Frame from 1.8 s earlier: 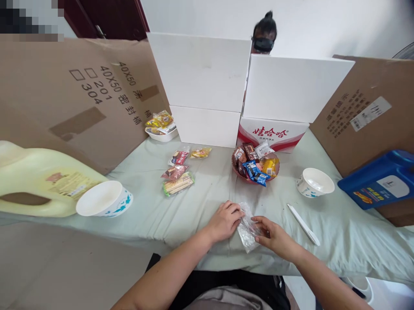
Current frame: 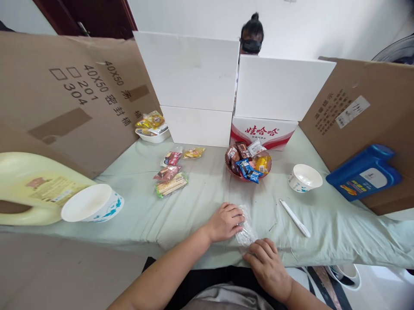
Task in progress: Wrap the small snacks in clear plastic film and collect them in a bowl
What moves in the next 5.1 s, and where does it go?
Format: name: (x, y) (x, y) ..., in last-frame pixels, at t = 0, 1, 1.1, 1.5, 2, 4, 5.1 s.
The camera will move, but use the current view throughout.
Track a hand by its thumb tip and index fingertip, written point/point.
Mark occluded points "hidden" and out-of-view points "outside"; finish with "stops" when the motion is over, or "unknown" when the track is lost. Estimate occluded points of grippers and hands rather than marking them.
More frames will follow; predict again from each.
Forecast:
clear plastic film: (246, 230) (240, 219) (241, 220) (242, 219) (239, 218) hidden hidden
clear plastic film: hidden hidden hidden hidden hidden (207, 193) (239, 215)
reddish-brown snack packet: (167, 174) (167, 174) (167, 174) (167, 174) (167, 174) (206, 193) (237, 215)
left hand: (243, 228)/(246, 221) (234, 217)/(244, 208) (237, 218)/(244, 213) (240, 224)/(237, 226) (233, 214)/(236, 209) (203, 187)/(204, 185) (233, 211)/(236, 203)
right hand: (250, 258)/(242, 253) (246, 213)/(245, 212) (246, 214)/(246, 210) (249, 208)/(250, 203) (246, 223)/(239, 214) (292, 225)/(289, 216) (292, 222)/(291, 214)

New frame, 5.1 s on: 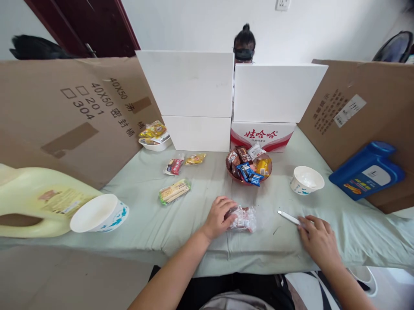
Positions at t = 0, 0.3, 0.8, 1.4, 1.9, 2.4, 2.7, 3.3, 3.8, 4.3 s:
clear plastic film: (243, 220) (242, 219) (239, 218) (235, 215) (233, 220) (248, 239) (238, 227) (238, 235) (231, 241) (238, 232)
reddish-brown snack packet: (241, 220) (241, 219) (234, 217) (234, 217) (233, 223) (233, 218) (260, 221) (259, 165) stops
left hand: (237, 216)/(239, 207) (236, 215)/(239, 214) (219, 232)/(223, 231) (212, 218)/(219, 217) (221, 222)/(227, 214) (226, 219)/(235, 216) (216, 223)/(221, 214) (214, 227)/(217, 216) (229, 214)/(231, 200) (203, 272)/(211, 247)
right hand: (298, 224)/(296, 217) (254, 223)/(253, 211) (251, 242)/(245, 239) (257, 217)/(253, 220) (238, 221)/(236, 211) (236, 224)/(234, 214) (269, 228)/(256, 209) (237, 213)/(232, 198) (234, 226)/(237, 202) (271, 286)/(262, 259)

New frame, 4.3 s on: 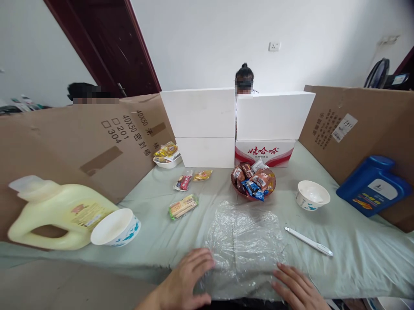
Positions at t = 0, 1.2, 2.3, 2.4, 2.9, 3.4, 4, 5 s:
clear plastic film: (243, 248) (239, 241) (232, 243) (235, 244) (245, 244) (248, 242) (249, 242) (251, 243)
left hand: (209, 291)/(217, 263) (212, 225)/(214, 219) (204, 243)/(205, 223) (204, 255)/(208, 233) (212, 252)/(217, 255) (218, 227)/(222, 223) (230, 249)/(228, 226) (248, 282)/(254, 260)
right hand: outside/(269, 278) (269, 232)/(269, 221) (256, 258)/(257, 230) (260, 270)/(258, 239) (282, 263)/(275, 261) (278, 239)/(277, 232) (270, 271)/(271, 239) (249, 224)/(244, 220)

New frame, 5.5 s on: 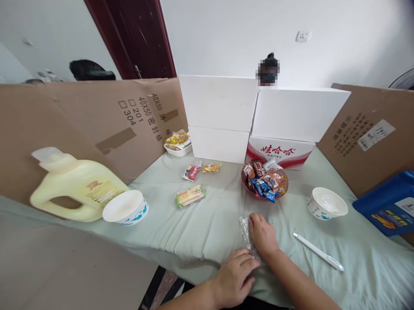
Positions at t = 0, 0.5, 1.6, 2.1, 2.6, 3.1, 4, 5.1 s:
clear plastic film: (248, 239) (250, 246) (258, 249) (259, 254) (256, 237) (256, 240) (270, 247) hidden
white utility knife: (318, 251) (318, 251) (318, 251) (318, 251) (318, 251) (318, 251) (318, 251) (310, 247)
left hand: (251, 284)/(262, 269) (250, 244)/(251, 244) (260, 248)/(265, 233) (257, 252)/(259, 249) (246, 239)/(257, 224) (255, 247)/(253, 250) (245, 236)/(249, 237) (191, 202)/(195, 190)
right hand: (251, 220)/(249, 221) (252, 221)/(252, 224) (261, 286)/(254, 263) (265, 280)/(257, 280) (264, 234)/(262, 230) (263, 236)/(262, 225) (279, 249)/(272, 245) (311, 254)/(308, 244)

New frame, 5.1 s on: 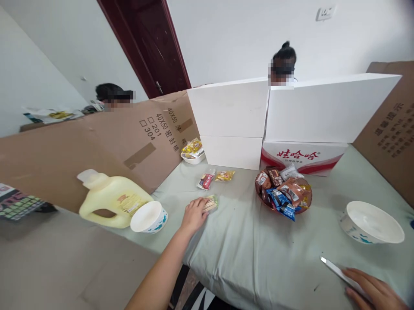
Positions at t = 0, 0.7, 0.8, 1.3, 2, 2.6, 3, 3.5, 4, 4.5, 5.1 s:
green-edged wafer packet: (207, 205) (269, 242) (268, 242) (268, 242) (268, 243) (267, 242) (267, 243) (271, 242) (277, 269) (264, 177) (276, 183)
clear plastic film: (208, 204) (271, 242) (270, 242) (270, 242) (277, 245) (264, 240) (269, 240) (266, 264) (273, 272) (267, 258) (273, 271)
white utility knife: (344, 277) (331, 268) (306, 257) (322, 257) (367, 283) stops
left hand: (205, 212)/(208, 200) (255, 231)/(257, 225) (254, 236)/(255, 229) (262, 246)/(261, 230) (246, 234)/(244, 220) (225, 221)/(224, 219) (247, 239)/(253, 243) (264, 243)/(272, 243) (272, 280)/(274, 260) (265, 181)/(260, 173) (281, 249)/(283, 244)
right hand: (347, 286)/(341, 271) (337, 279)/(330, 265) (316, 268)/(306, 254) (344, 271)/(322, 255) (318, 260)/(317, 253) (284, 247)/(279, 235) (295, 257)/(288, 250) (281, 243)/(274, 232) (301, 255)/(292, 248) (292, 258)/(285, 244) (293, 259)/(286, 247)

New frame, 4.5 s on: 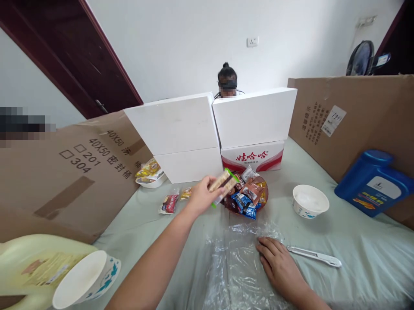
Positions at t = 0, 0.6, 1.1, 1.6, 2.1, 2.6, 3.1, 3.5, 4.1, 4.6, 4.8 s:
green-edged wafer packet: (224, 185) (238, 187) stops
clear plastic film: (239, 267) (247, 279) (241, 272) (241, 277) (244, 253) (244, 252) (244, 251) (244, 253) (241, 263) (243, 259) (244, 259)
left hand: (223, 189)/(218, 183) (250, 252)/(251, 246) outside/(211, 282) (200, 277)/(204, 277) (208, 244)/(205, 234) (210, 238)/(209, 233) (237, 264)/(238, 238) (209, 279)/(216, 266) (199, 280)/(208, 283) (208, 246)/(213, 247) (211, 245)/(213, 246)
right hand: (262, 256)/(254, 245) (263, 257)/(256, 248) (280, 301)/(270, 266) (290, 303)/(280, 301) (279, 258)/(281, 240) (280, 257)/(279, 242) (255, 263)/(253, 238) (281, 303)/(273, 270) (285, 297)/(277, 290) (277, 251)/(275, 248) (276, 251)/(276, 250)

